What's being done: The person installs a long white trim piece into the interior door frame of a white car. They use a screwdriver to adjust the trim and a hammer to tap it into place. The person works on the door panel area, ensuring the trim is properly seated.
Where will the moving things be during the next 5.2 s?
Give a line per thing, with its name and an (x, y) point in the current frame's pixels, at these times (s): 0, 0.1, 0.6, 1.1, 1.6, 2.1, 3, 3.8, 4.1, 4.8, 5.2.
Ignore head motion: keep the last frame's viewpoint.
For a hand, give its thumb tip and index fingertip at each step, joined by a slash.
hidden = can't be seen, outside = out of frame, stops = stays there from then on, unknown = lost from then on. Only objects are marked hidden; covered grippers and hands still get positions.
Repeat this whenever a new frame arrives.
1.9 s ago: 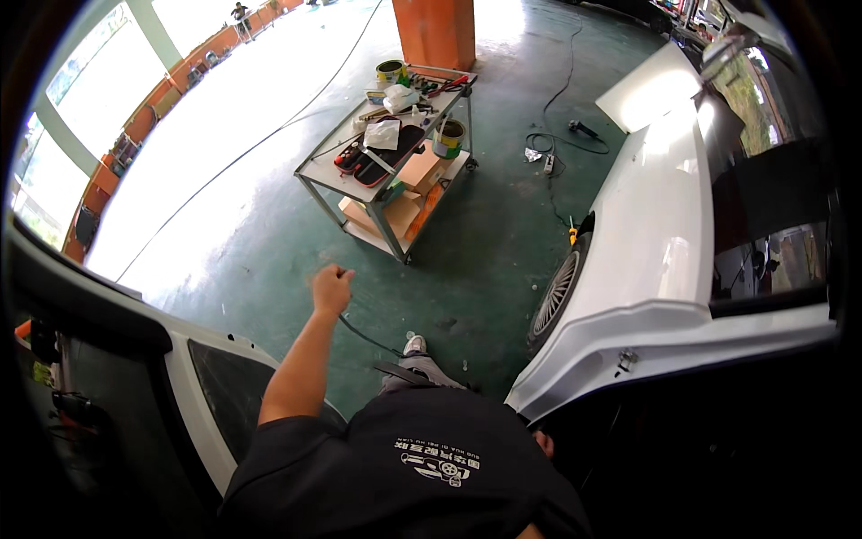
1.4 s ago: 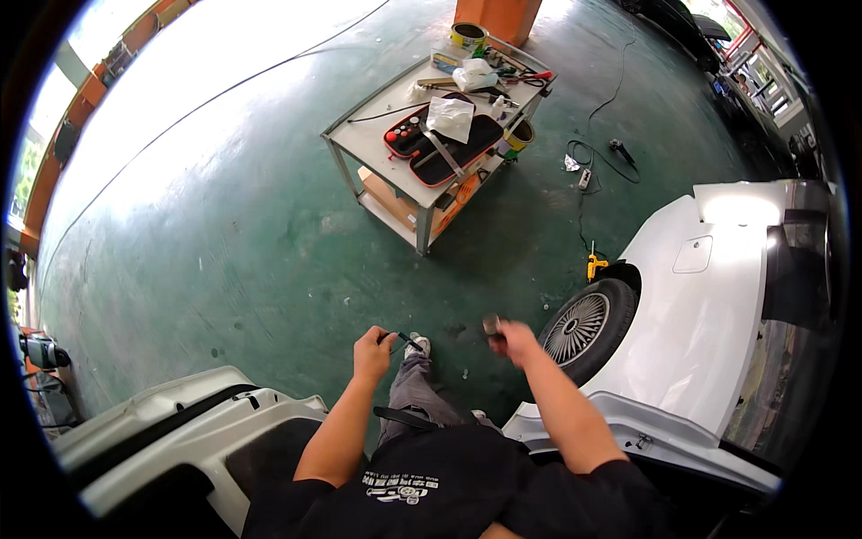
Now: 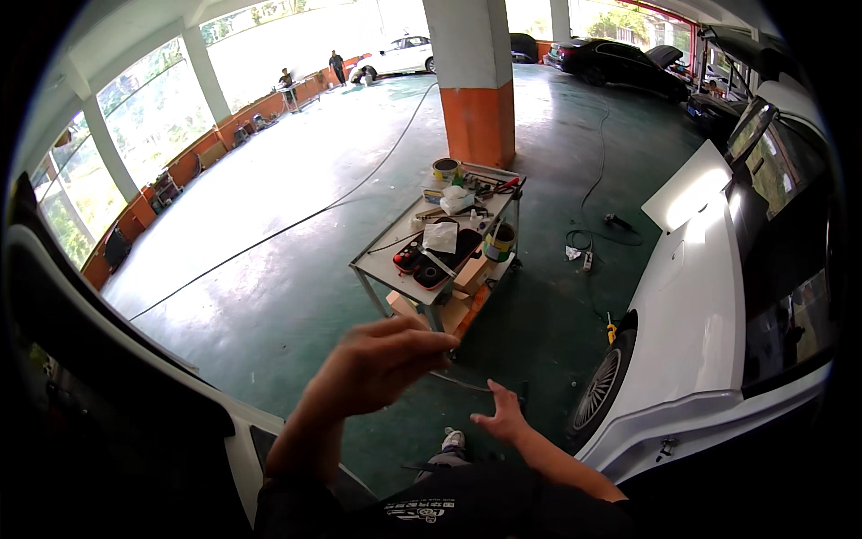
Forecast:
long metal rod with blue handle: (461, 383) (442, 377) (406, 385) (435, 389) (467, 420) (519, 476) (502, 487) (519, 505) (570, 527) (545, 538) (551, 532)
left hand: (440, 364)/(448, 341) (407, 346)/(410, 330) (308, 275)/(306, 260) (345, 270)/(351, 275) (400, 310)/(410, 309) (473, 350)/(479, 350) (507, 374)/(508, 378) (490, 365)/(492, 372) (528, 389)/(525, 397) (473, 469)/(474, 478) (488, 492)/(488, 498)
right hand: (478, 414)/(490, 385) (489, 401)/(497, 386) (527, 456)/(536, 460) (545, 471)/(558, 475) (563, 506)/(570, 508) outside outside outside outside (683, 466)/(677, 463) (683, 406)/(677, 395)

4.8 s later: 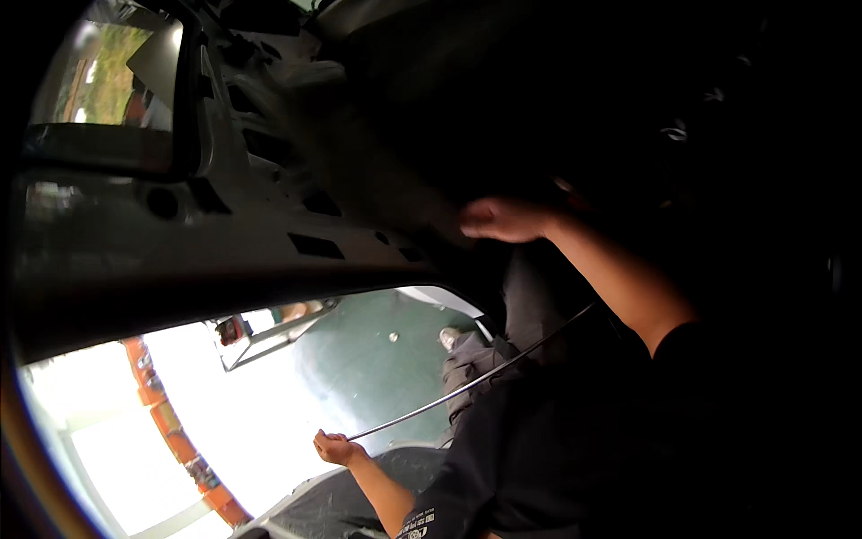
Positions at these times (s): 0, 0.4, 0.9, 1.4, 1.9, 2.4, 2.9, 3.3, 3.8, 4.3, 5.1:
long metal rod with blue handle: (478, 380) (466, 379) (429, 365) (448, 370) (488, 296) (510, 112) (390, 13) (349, 46) (405, 23) (448, 210) (513, 326)
left hand: (318, 432)/(326, 435) (325, 447)/(332, 448) (316, 430)/(325, 443) (267, 399)/(285, 406) (361, 215)/(345, 192) (373, 159)/(349, 155) (340, 173)/(318, 180) (290, 174)/(299, 153) (362, 154)/(373, 142) (734, 449)/(754, 328) (581, 422)/(602, 373)
right hand: (466, 233)/(462, 230) (365, 201)/(351, 199) (443, 251)/(441, 236) (565, 327)/(569, 327) (647, 341)/(650, 341) (690, 64)/(688, 56) outside outside outside (489, 219)/(489, 200) (454, 288)/(457, 278)

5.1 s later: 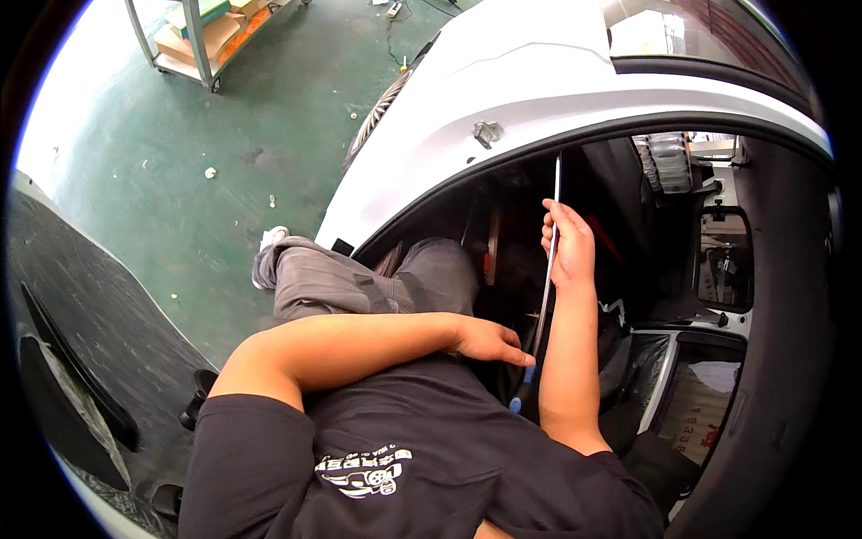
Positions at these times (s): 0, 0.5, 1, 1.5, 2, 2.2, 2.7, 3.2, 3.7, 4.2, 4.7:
long metal rod with blue handle: (552, 256) (550, 270) (548, 232) (531, 241) hidden hidden hidden hidden hidden (498, 226) (515, 211)
left hand: (531, 360)/(516, 349) (526, 381)/(521, 375) (505, 304)/(498, 301) outside outside outside outside outside outside (432, 12)/(425, 9) (467, 315)/(460, 312)
right hand: (556, 205)/(547, 204) (560, 216)/(547, 209) (551, 236)/(539, 224) (521, 245)/(511, 257) (489, 251)/(481, 267) (569, 100)/(564, 107) (593, 47)/(593, 48) (610, 47)/(607, 51) (480, 242)/(470, 255) (492, 232)/(477, 233) (517, 218)/(501, 222)

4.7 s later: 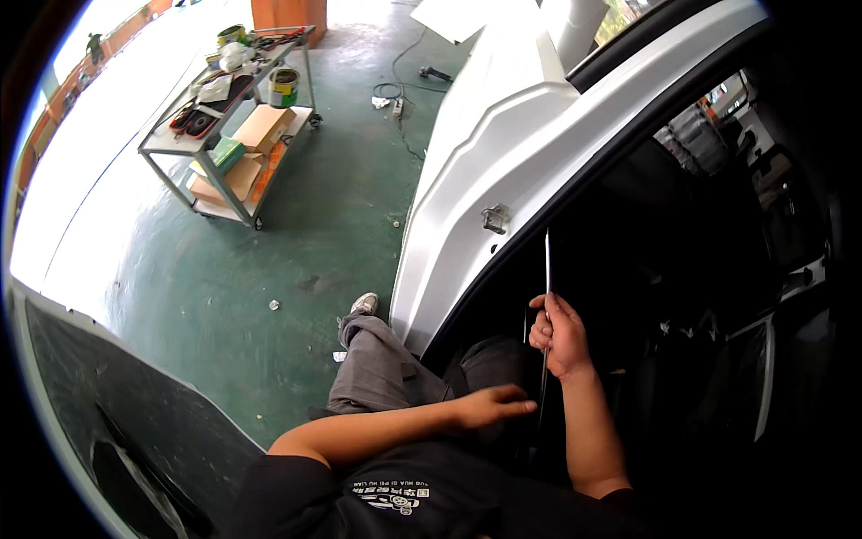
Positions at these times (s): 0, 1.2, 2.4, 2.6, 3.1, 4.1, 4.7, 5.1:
long metal rod with blue handle: (548, 290) (581, 340) (559, 313) (558, 317) (535, 310) (536, 251) (685, 299) (678, 292)
left hand: (528, 405)/(525, 401) (584, 457)/(583, 460) (559, 442)/(546, 413) (563, 397)/(559, 382) (543, 311)/(544, 311) (538, 294)/(549, 277) (625, 255)/(624, 243) (614, 193)/(616, 197)
right hand: (553, 296)/(537, 306) (575, 305)/(563, 299) (548, 425)/(553, 425) (539, 447)/(543, 436) (520, 433)/(523, 417) (545, 423)/(552, 414) (720, 386)/(728, 375) (703, 398)/(706, 392)

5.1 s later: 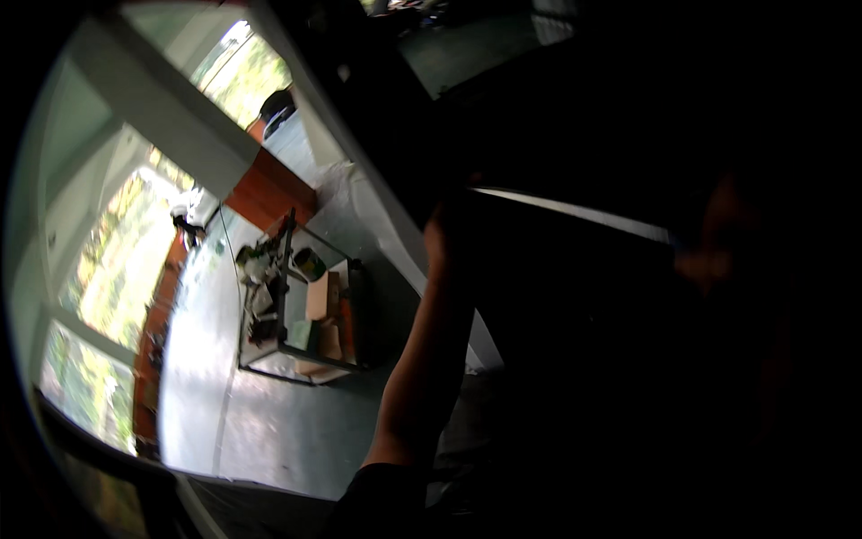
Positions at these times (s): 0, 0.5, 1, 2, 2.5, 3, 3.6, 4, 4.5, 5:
long metal rod with blue handle: (559, 206) (530, 279) (541, 285) (555, 263) (565, 237) (559, 238) (557, 242) (565, 239) (555, 252) (555, 256)
left hand: (448, 189)/(473, 179) (576, 383)/(607, 374) (640, 404)/(644, 398) (648, 386)/(629, 368) (669, 368)/(660, 347) (666, 368)/(673, 355) (664, 370)/(662, 355) (665, 373)/(662, 355) (652, 381)/(649, 358) (655, 380)/(649, 355)
right hand: (692, 289)/(679, 284) (646, 392)/(633, 385) (648, 384)/(630, 347) (666, 306)/(673, 326) (692, 281)/(700, 300) (696, 277)/(704, 298) (693, 281)/(701, 302) (697, 277)/(703, 294) (686, 292)/(691, 309) (686, 294)/(689, 313)

